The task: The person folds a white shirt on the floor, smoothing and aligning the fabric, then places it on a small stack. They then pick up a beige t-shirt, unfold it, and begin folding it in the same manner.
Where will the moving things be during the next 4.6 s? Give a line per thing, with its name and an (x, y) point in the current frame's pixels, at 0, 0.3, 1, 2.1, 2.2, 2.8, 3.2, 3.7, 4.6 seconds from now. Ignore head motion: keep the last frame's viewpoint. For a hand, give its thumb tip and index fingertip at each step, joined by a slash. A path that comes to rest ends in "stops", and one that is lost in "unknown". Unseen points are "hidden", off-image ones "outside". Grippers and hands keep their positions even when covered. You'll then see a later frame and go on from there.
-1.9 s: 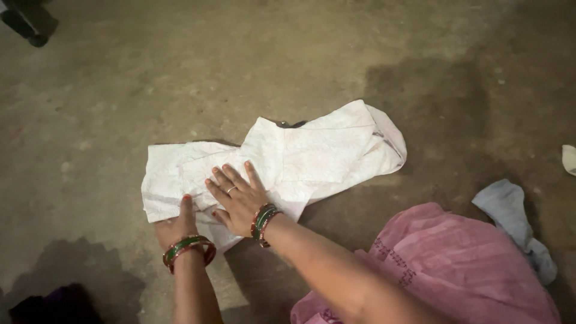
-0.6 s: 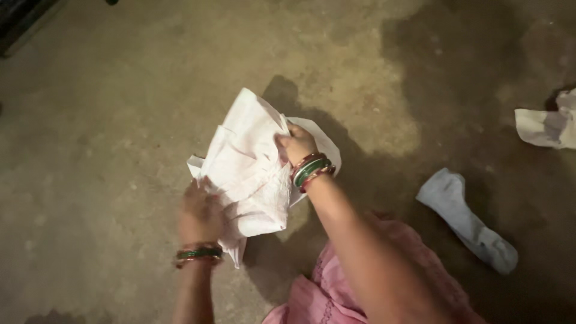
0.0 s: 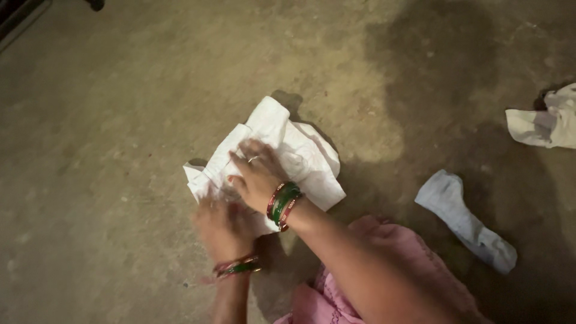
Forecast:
white collared shirt: (268, 162) (262, 168) (288, 164) (268, 177) (269, 176) (247, 142) (250, 201) (251, 202) (255, 200)
left hand: (241, 207)/(224, 188) (220, 212)/(200, 203) (250, 206)/(232, 183) (216, 203)/(206, 204) (232, 200)/(226, 207) (220, 183)/(207, 159) (274, 268)/(285, 247) (229, 238)/(211, 221) (204, 164)/(208, 169)
right hand: (231, 177)/(230, 148) (258, 168)/(274, 131) (252, 164)/(257, 136) (281, 145)/(284, 121) (283, 145)/(286, 122) (297, 121)/(259, 132) (300, 128)/(286, 141) (263, 152)/(272, 133) (273, 152)/(285, 143)

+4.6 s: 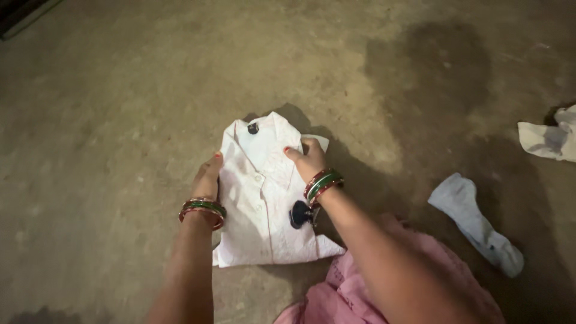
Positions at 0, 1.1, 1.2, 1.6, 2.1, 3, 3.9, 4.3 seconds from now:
white collared shirt: (265, 193) (268, 203) (268, 202) (258, 193) (261, 193) (256, 196) (258, 194) (258, 203)
left hand: (220, 155)/(221, 160) (243, 162)/(243, 146) (224, 179)/(226, 161) (194, 258)/(189, 239) (197, 259)/(195, 254) (213, 248)/(209, 239) (229, 238)/(220, 219) (258, 247)/(250, 216)
right hand: (287, 148)/(299, 140) (265, 176)/(277, 146) (265, 174)/(276, 146) (279, 202)/(278, 188) (287, 245)/(259, 221) (308, 221)/(308, 225) (294, 209)/(304, 206) (264, 238)/(263, 202)

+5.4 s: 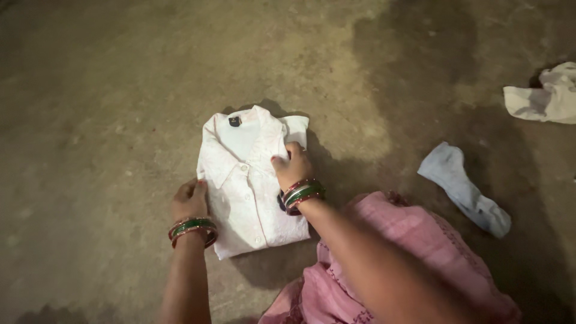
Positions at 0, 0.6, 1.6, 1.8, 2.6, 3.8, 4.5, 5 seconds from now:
white collared shirt: (252, 183) (252, 182) (227, 184) (237, 182) (247, 189) (256, 187) (252, 195) (251, 191)
left hand: (200, 183)/(197, 182) (203, 178)/(201, 171) (155, 208)/(174, 192) (177, 199)/(195, 178) (199, 163)/(218, 159) (220, 143)/(209, 133) (213, 125)/(208, 121) (243, 167)/(235, 140)
right hand: (272, 159)/(284, 148) (270, 158)/(266, 153) (208, 255)/(194, 195) (219, 197)/(221, 157) (261, 148)/(251, 143) (270, 126)/(278, 112) (286, 122)/(286, 116) (246, 167)/(252, 139)

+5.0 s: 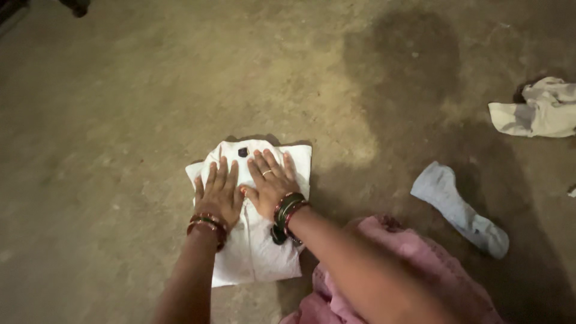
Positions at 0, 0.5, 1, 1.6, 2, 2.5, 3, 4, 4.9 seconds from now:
white collared shirt: (250, 213) (247, 207) (237, 230) outside outside outside outside outside outside
left hand: (242, 188)/(234, 161) (212, 192)/(190, 193) (211, 228)/(214, 216) outside unknown
right hand: (245, 189)/(251, 160) (272, 178)/(305, 151) (252, 203)/(250, 186) outside outside outside outside outside outside

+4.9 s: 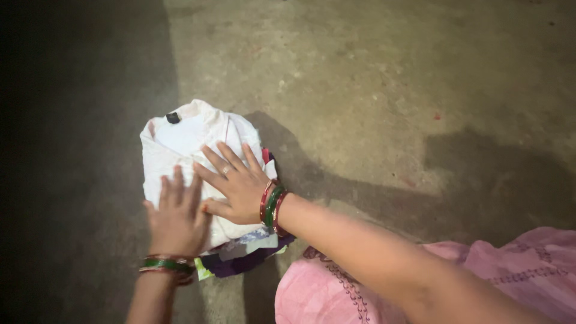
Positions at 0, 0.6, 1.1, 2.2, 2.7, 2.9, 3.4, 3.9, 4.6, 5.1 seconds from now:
beige t-shirt: outside outside outside outside outside outside outside outside outside (524, 123)
left hand: (208, 203)/(195, 169) (233, 233)/(218, 194) (301, 198)/(299, 157) outside outside outside outside outside outside/(563, 39) (512, 111)/(510, 66)
right hand: (209, 209)/(201, 163) (231, 239)/(220, 184) (297, 211)/(293, 158) outside outside outside outside unknown

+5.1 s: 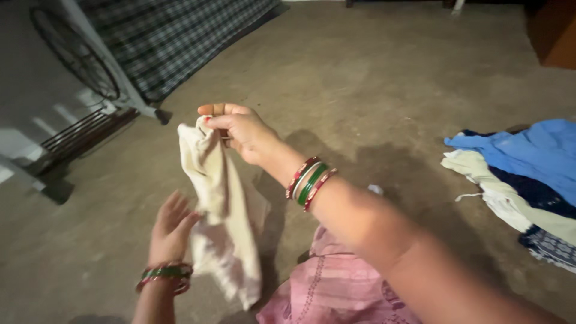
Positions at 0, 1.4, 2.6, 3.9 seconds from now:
beige t-shirt: (219, 207) (217, 203) (219, 240) (216, 250)
left hand: (194, 214)/(178, 190) (201, 210)/(187, 199) (193, 236)/(179, 228) (210, 255)/(201, 248)
right hand: (209, 121)/(202, 112) (213, 154)/(205, 155) (217, 179)/(214, 179) (213, 193)/(208, 193)

